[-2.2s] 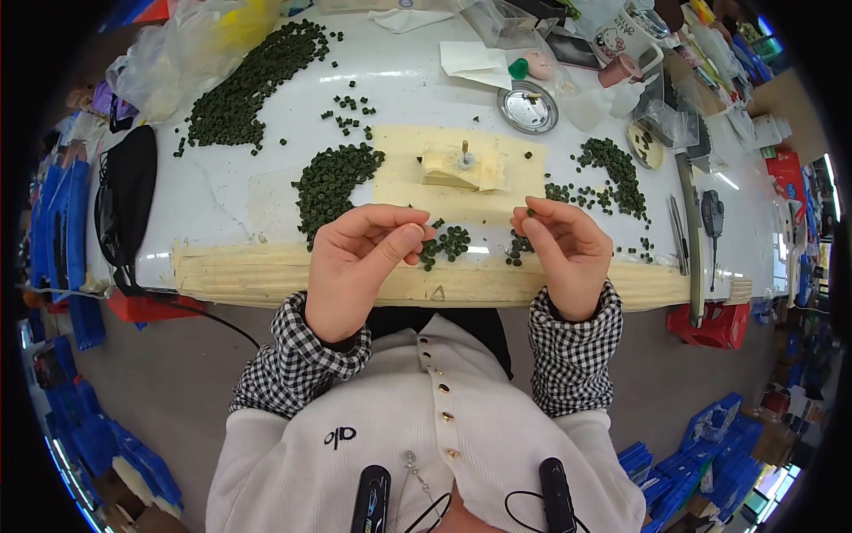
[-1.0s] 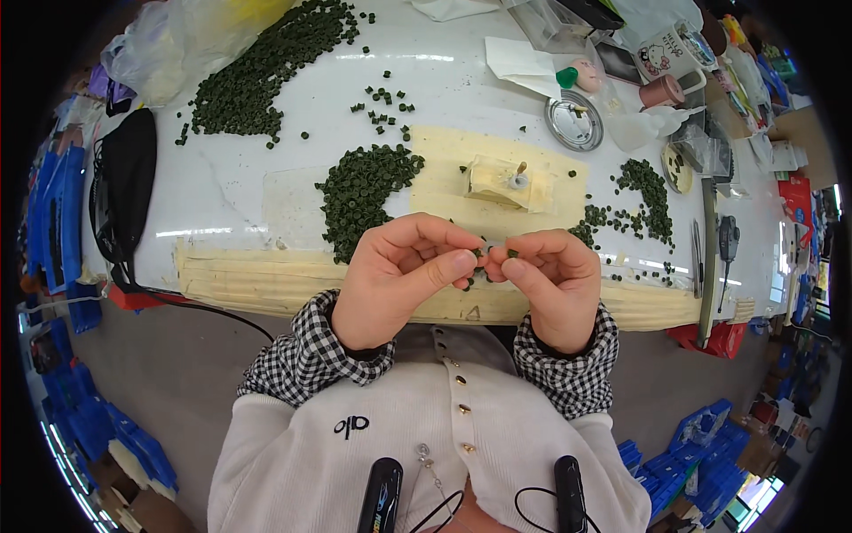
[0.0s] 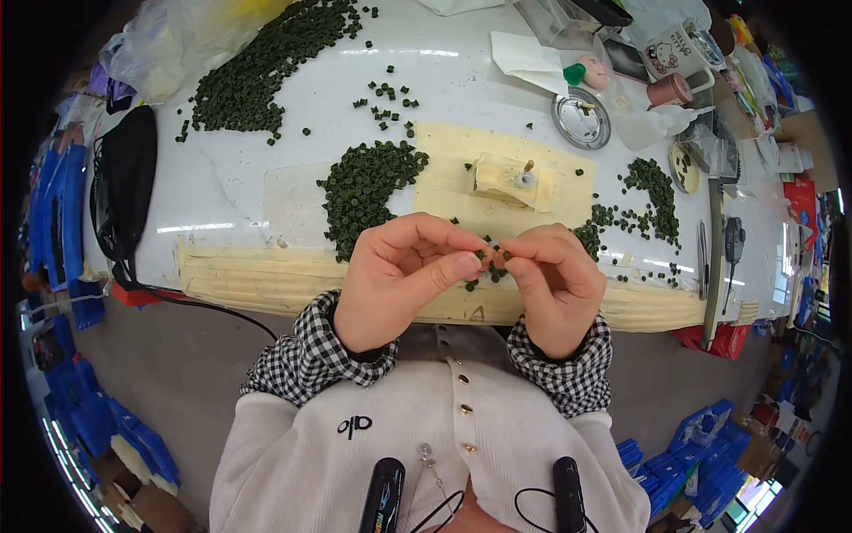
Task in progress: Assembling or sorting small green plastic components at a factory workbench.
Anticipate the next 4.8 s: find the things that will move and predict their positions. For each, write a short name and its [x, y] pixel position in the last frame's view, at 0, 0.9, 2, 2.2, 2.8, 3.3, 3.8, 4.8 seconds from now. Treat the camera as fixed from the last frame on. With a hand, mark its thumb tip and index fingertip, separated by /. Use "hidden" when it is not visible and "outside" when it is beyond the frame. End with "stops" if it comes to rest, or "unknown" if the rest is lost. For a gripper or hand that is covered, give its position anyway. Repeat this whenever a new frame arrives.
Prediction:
thin glue applicator stick: [527, 169] [527, 169] [527, 169] [527, 169] [527, 169] [527, 169] [562, 187] [534, 210]
small green plastic wheel: [479, 255] [481, 256] [478, 247] [479, 246] [472, 246] [462, 231] [457, 229] [465, 238]
small green plastic disc: [506, 255] [485, 256] [482, 247] [483, 246] [476, 246] [465, 230] [460, 228] [468, 238]
left hand: [465, 263]/[474, 244] [465, 271]/[468, 251] [459, 263]/[468, 240] [459, 261]/[468, 238] [456, 257]/[461, 238] [447, 244]/[451, 222] [445, 241]/[450, 221] [446, 250]/[454, 228]
right hand: [503, 263]/[504, 242] [488, 271]/[487, 241] [484, 274]/[483, 240] [486, 274]/[484, 240] [482, 273]/[476, 240] [548, 190]/[557, 161] [579, 192]/[587, 184] [551, 194]/[546, 195]

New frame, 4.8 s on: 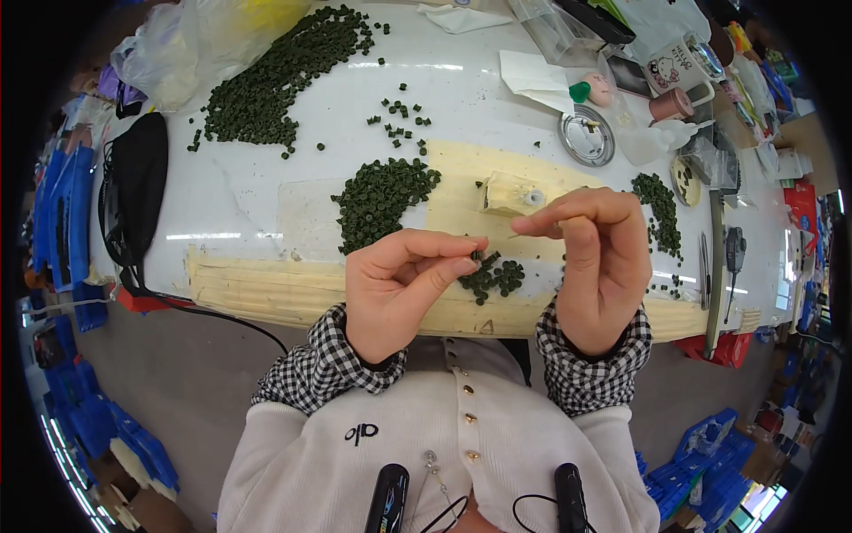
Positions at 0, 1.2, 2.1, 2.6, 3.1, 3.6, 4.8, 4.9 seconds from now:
thin glue applicator stick: [543, 228] [545, 190] stops
small green plastic wheel: [477, 255] [471, 251] [476, 261] [476, 265] [474, 265] [462, 277] hidden hidden
small green plastic disc: [479, 255] [475, 251] [480, 261] [480, 265] [478, 264] [465, 277] hidden hidden
left hand: [458, 266]/[466, 244] [457, 261]/[464, 240] [460, 271]/[467, 252] [460, 275]/[468, 258] [459, 274]/[466, 259] [450, 285]/[453, 269] [451, 265]/[459, 253] [419, 255]/[424, 244]
right hand: [559, 212]/[554, 214] [493, 286]/[483, 248] [501, 290]/[489, 255] [496, 294]/[486, 260] [496, 294]/[486, 261] [515, 290]/[511, 263] [528, 272]/[528, 243] [534, 271]/[534, 241]

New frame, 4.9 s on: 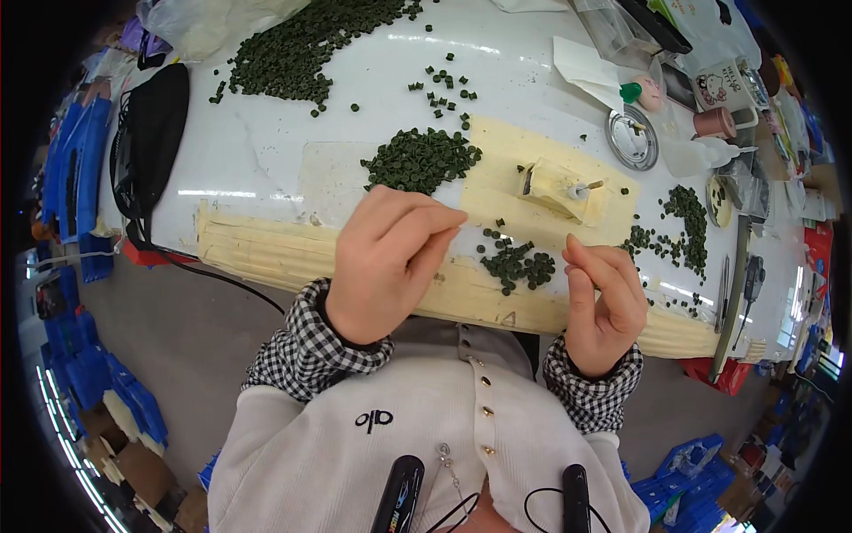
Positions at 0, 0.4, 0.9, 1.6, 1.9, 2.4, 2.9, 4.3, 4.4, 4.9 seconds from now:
small green plastic wheel: hidden hidden hidden [465, 232] [508, 254] [514, 260] [520, 253] [515, 251] [515, 251] [517, 261]
small green plastic disc: hidden hidden hidden hidden [559, 272] [533, 263] [526, 252] [519, 251] [519, 251] [521, 261]
left hand: [450, 234]/[458, 223] [436, 224]/[432, 217] [440, 215]/[440, 204] [453, 241]/[454, 229] [487, 261]/[502, 244] [497, 270]/[516, 245] [502, 267]/[509, 245] [494, 261]/[507, 242] [494, 262]/[506, 244] [498, 272]/[511, 251]
right hand: [568, 268]/[573, 237] [614, 256]/[618, 239] [606, 260]/[613, 257] [608, 257]/[617, 255] [562, 277]/[569, 267] [540, 266]/[543, 254] [532, 265]/[529, 246] [528, 285]/[527, 251] [527, 283]/[526, 250] [523, 291]/[525, 261]

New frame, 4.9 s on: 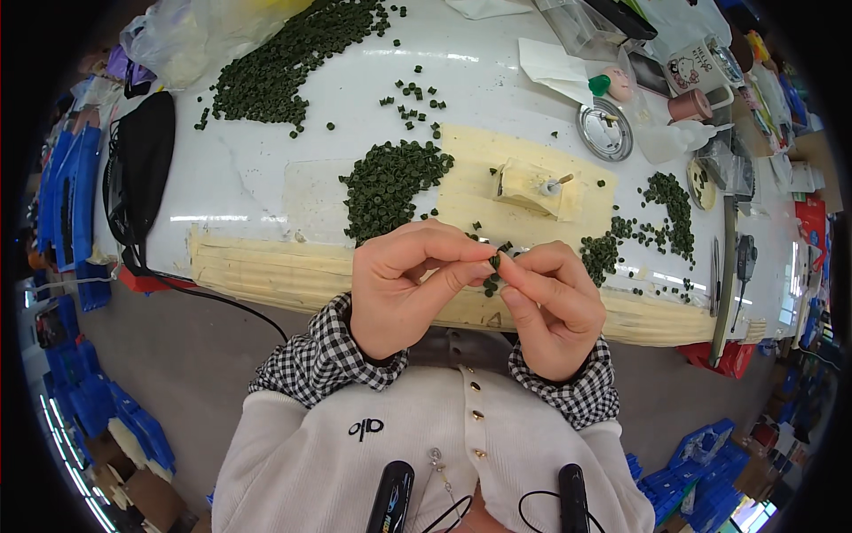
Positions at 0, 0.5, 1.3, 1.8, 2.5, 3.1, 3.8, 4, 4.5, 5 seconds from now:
thin glue applicator stick: [563, 180] [563, 180] [558, 183] [542, 244] [583, 199] [551, 178] stops
small green plastic wheel: [493, 261] [492, 261] [486, 248] [491, 257] [491, 255] [485, 247] [489, 255] [491, 257] [496, 254] [475, 239]
small green plastic disc: [497, 261] [496, 261] [488, 246] [494, 255] [493, 255] [488, 247] [493, 256] [494, 257] [499, 254] [476, 239]
right hand: [503, 290]/[500, 260] [502, 291]/[501, 259] [576, 189]/[583, 176] [548, 242]/[543, 231] [596, 203]/[593, 196] [545, 253]/[550, 226] [501, 288]/[498, 252] [502, 289]/[499, 253] [517, 279]/[517, 247] [566, 258]/[569, 231]

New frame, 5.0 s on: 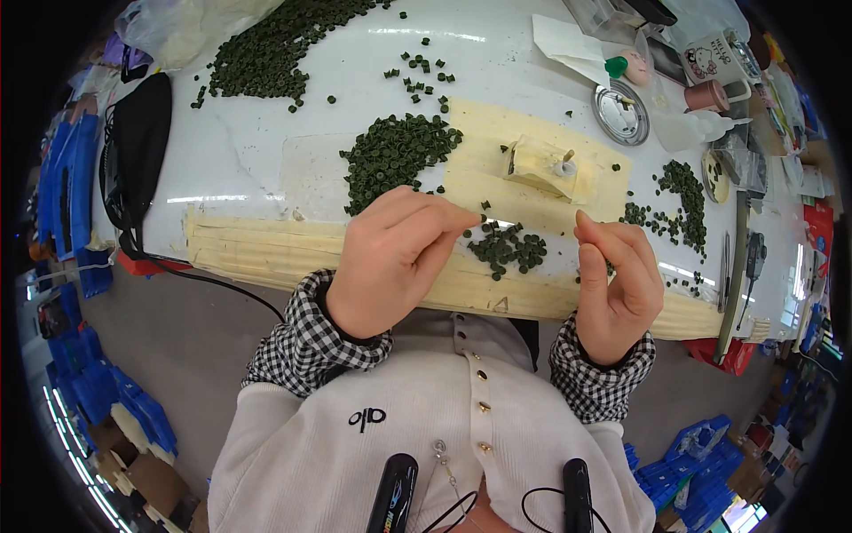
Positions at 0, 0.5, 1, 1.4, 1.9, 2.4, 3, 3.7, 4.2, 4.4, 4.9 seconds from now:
small green plastic wheel: hidden hidden [368, 185] [421, 212] [487, 248] [504, 248] [506, 245] stops
small green plastic disc: hidden hidden hidden hidden [531, 254] [513, 246] [513, 243] stops
left hand: [449, 231]/[467, 218] [416, 232]/[417, 223] [360, 202]/[353, 189] [400, 216]/[416, 200] [472, 257]/[487, 232] [489, 265]/[491, 242] [490, 266]/[492, 242] [485, 255]/[495, 236] stops
right hand: [579, 243]/[584, 216] [624, 236]/[630, 225] [595, 236]/[603, 229] [600, 231]/[610, 230] [530, 258]/[536, 248] [519, 254]/[514, 240] [516, 254]/[522, 236] [512, 269]/[513, 239] stops

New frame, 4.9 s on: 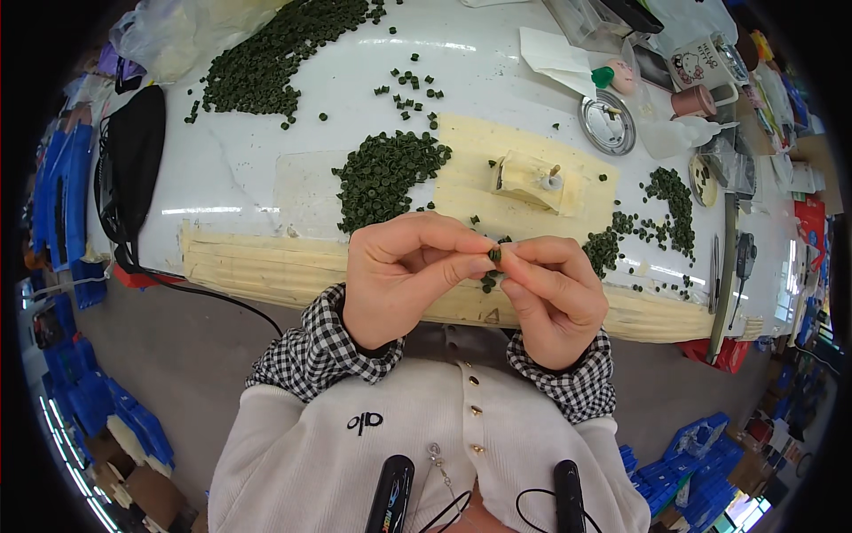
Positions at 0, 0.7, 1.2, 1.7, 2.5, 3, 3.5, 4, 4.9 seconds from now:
thin glue applicator stick: [552, 172] [552, 172] [589, 220] [527, 250] [554, 174] stops
left hand: [473, 268]/[484, 246] [466, 258]/[474, 237] [468, 262]/[475, 239] [469, 268]/[479, 247] [470, 264]/[478, 243] [468, 257]/[476, 236] [468, 264]/[478, 245] [469, 260]/[477, 244] [405, 223]/[412, 209]
right hand: [502, 283]/[501, 253] [577, 192]/[588, 170] [594, 214]/[615, 208] [538, 251]/[544, 231] [568, 171]/[584, 170] [513, 273]/[506, 238] [497, 286]/[492, 249] [500, 283]/[495, 247] [631, 201]/[633, 202]

